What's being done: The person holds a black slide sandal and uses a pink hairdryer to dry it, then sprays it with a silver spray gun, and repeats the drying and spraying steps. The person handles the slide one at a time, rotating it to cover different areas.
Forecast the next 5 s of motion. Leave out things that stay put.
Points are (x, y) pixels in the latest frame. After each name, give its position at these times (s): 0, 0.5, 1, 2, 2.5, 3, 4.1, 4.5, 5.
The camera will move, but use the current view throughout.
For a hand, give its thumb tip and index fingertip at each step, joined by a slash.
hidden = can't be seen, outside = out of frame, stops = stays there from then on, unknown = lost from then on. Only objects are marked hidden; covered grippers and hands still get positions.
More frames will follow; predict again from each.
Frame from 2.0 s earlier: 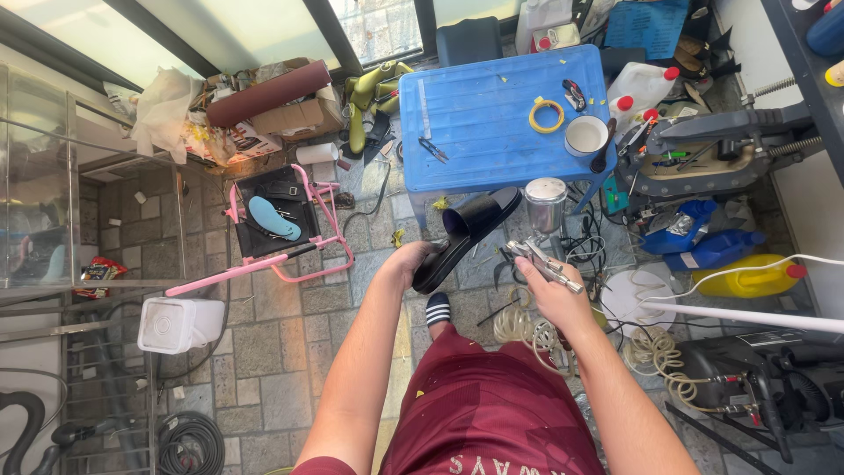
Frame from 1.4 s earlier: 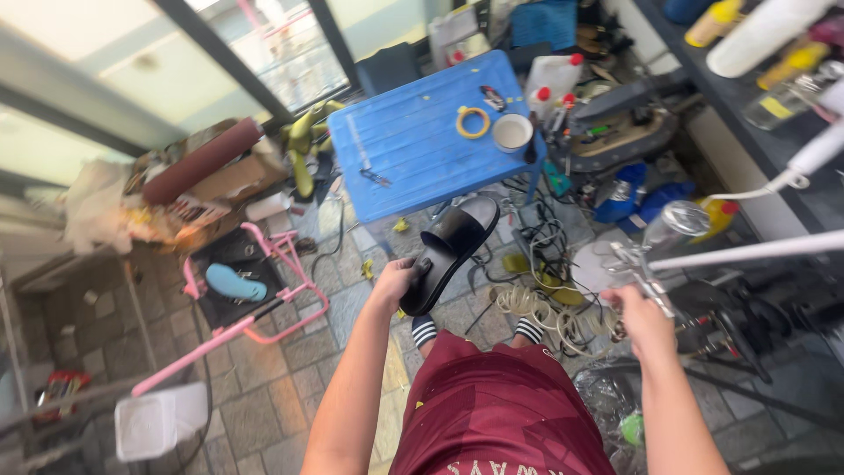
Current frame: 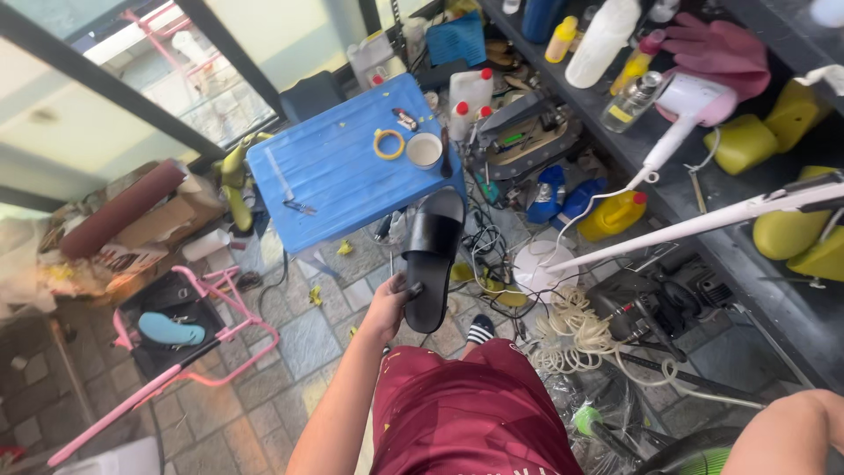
black slide sandal: (431, 260) (433, 255) (445, 255) (445, 253) (448, 248) (439, 258) (404, 257) (393, 262) (366, 260)
pink hairdryer: (690, 108) (690, 108) (690, 108) (690, 108) (690, 108) (690, 108) (596, 184) (544, 196) (442, 223)
left hand: (416, 289)/(419, 271) (411, 283)/(419, 266) (425, 280)/(432, 268) (422, 276)/(432, 262) (426, 272)/(436, 260) (422, 284)/(427, 268) (383, 279)/(389, 278) (375, 286)/(383, 281) (341, 294)/(333, 273)

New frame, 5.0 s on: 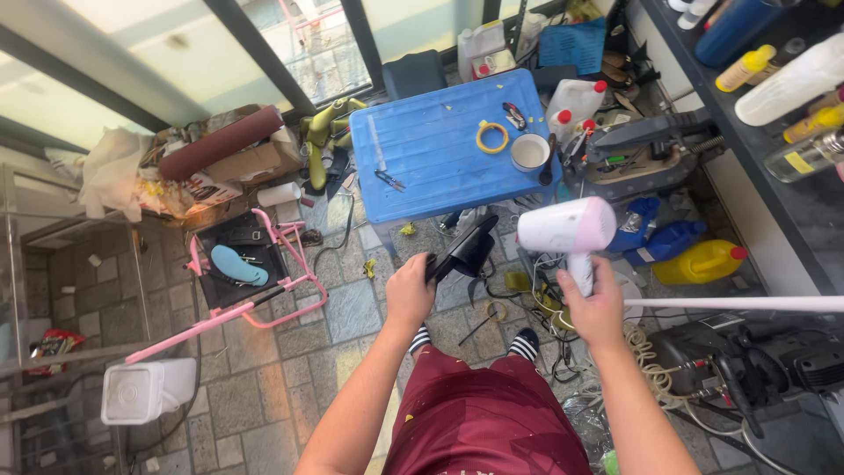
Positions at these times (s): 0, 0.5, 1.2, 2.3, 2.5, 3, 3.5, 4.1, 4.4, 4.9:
black slide sandal: (463, 249) (455, 249) (449, 249) (438, 246) (436, 245) (431, 247) (435, 260) stops
pink hairdryer: (568, 231) (508, 256) (512, 260) (482, 254) (482, 250) (482, 249) (495, 254) (497, 251) (488, 253) (513, 243)
left hand: (431, 278)/(428, 255) (424, 284)/(423, 259) (419, 283)/(417, 259) (413, 279)/(411, 257) (412, 276)/(406, 254) (401, 276)/(398, 253) (410, 284)/(403, 259) (416, 285)/(408, 263) stops
right hand: (560, 278)/(576, 264) (508, 285)/(511, 271) (513, 285)/(519, 260) (485, 279)/(486, 269) (486, 277)/(489, 264) (485, 281)/(489, 271) (497, 285)/(502, 273) (498, 283)/(501, 269) (491, 285)/(493, 271) (507, 276)/(510, 266)

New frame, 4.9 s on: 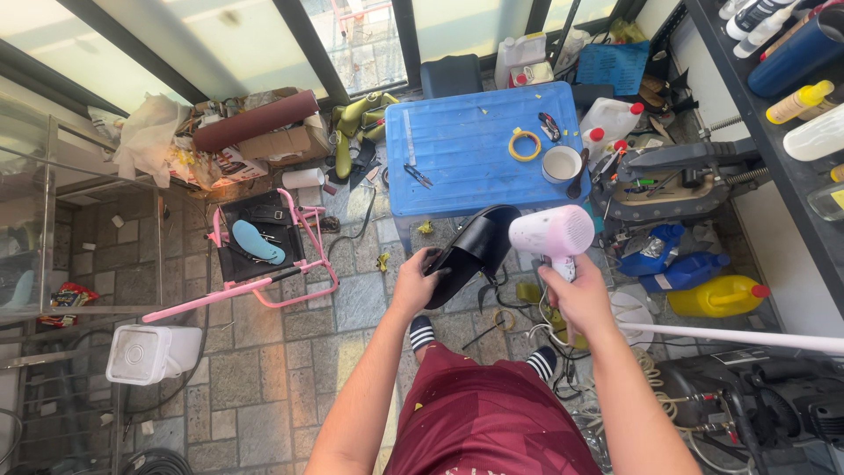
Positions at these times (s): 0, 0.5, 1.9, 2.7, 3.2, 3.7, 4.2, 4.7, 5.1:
pink hairdryer: (553, 236) (551, 241) (531, 236) (534, 237) (538, 240) (549, 234) (549, 242) stops
left hand: (444, 273)/(439, 251) (447, 272)/(440, 255) (445, 276)/(443, 261) (442, 282)/(440, 264) (441, 281)/(439, 263) (435, 277)/(436, 260) (439, 274)/(447, 269) (443, 271)/(453, 274) (444, 273)/(455, 277)

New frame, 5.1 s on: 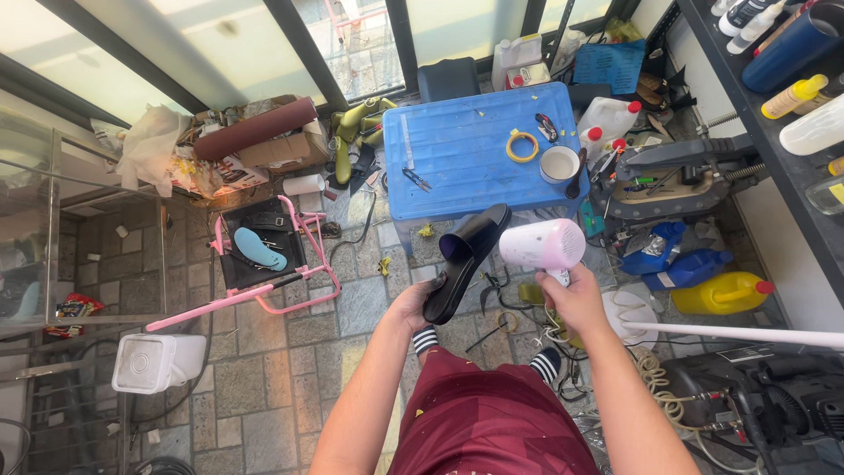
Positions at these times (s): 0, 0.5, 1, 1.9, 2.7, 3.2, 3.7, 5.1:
pink hairdryer: (543, 248) (565, 238) (565, 239) (555, 243) (545, 239) (540, 238) (525, 242) (504, 250)
left hand: (441, 277)/(452, 280) (442, 278)/(457, 279) (441, 277)/(457, 278) (444, 281)/(450, 279) (447, 282)/(441, 265) (445, 284)/(435, 267) (447, 287)/(441, 271) (435, 285)/(433, 267)
right hand: (538, 273)/(540, 263) (554, 267)/(556, 261) (550, 269)/(553, 259) (541, 273)/(546, 264) (533, 268)/(538, 263) (526, 268)/(529, 263) (518, 272)/(521, 267) (507, 277)/(513, 257)

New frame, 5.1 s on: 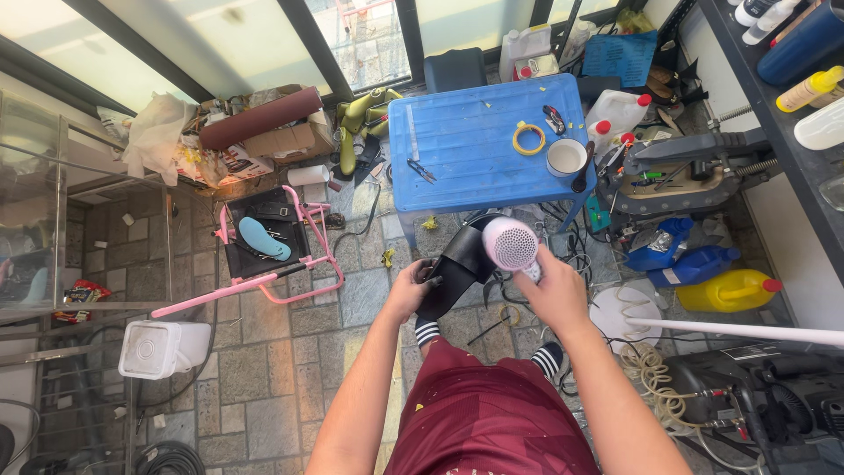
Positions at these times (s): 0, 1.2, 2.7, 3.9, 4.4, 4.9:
pink hairdryer: (512, 247) (526, 259) (532, 244) (523, 263) (545, 232) (532, 238)
left hand: (440, 280)/(438, 262) (444, 280)/(445, 266) (445, 279)/(446, 266) (442, 278)/(450, 279) (445, 277)/(454, 277) (449, 276)/(457, 275)
right hand: (514, 274)/(520, 254) (531, 284)/(532, 269) (528, 277)/(529, 266) (530, 285)/(530, 269) (533, 270)/(536, 255) (532, 271)/(534, 258)

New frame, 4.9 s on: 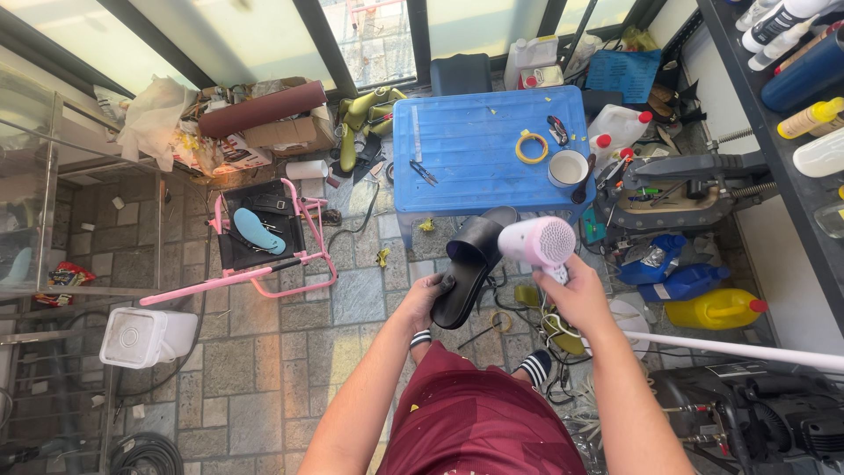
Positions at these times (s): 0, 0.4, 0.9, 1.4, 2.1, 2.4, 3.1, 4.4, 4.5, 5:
pink hairdryer: (538, 244) (548, 238) (521, 253) (547, 241) (548, 245) (543, 248) (544, 251) (546, 256) (545, 257) (543, 247)

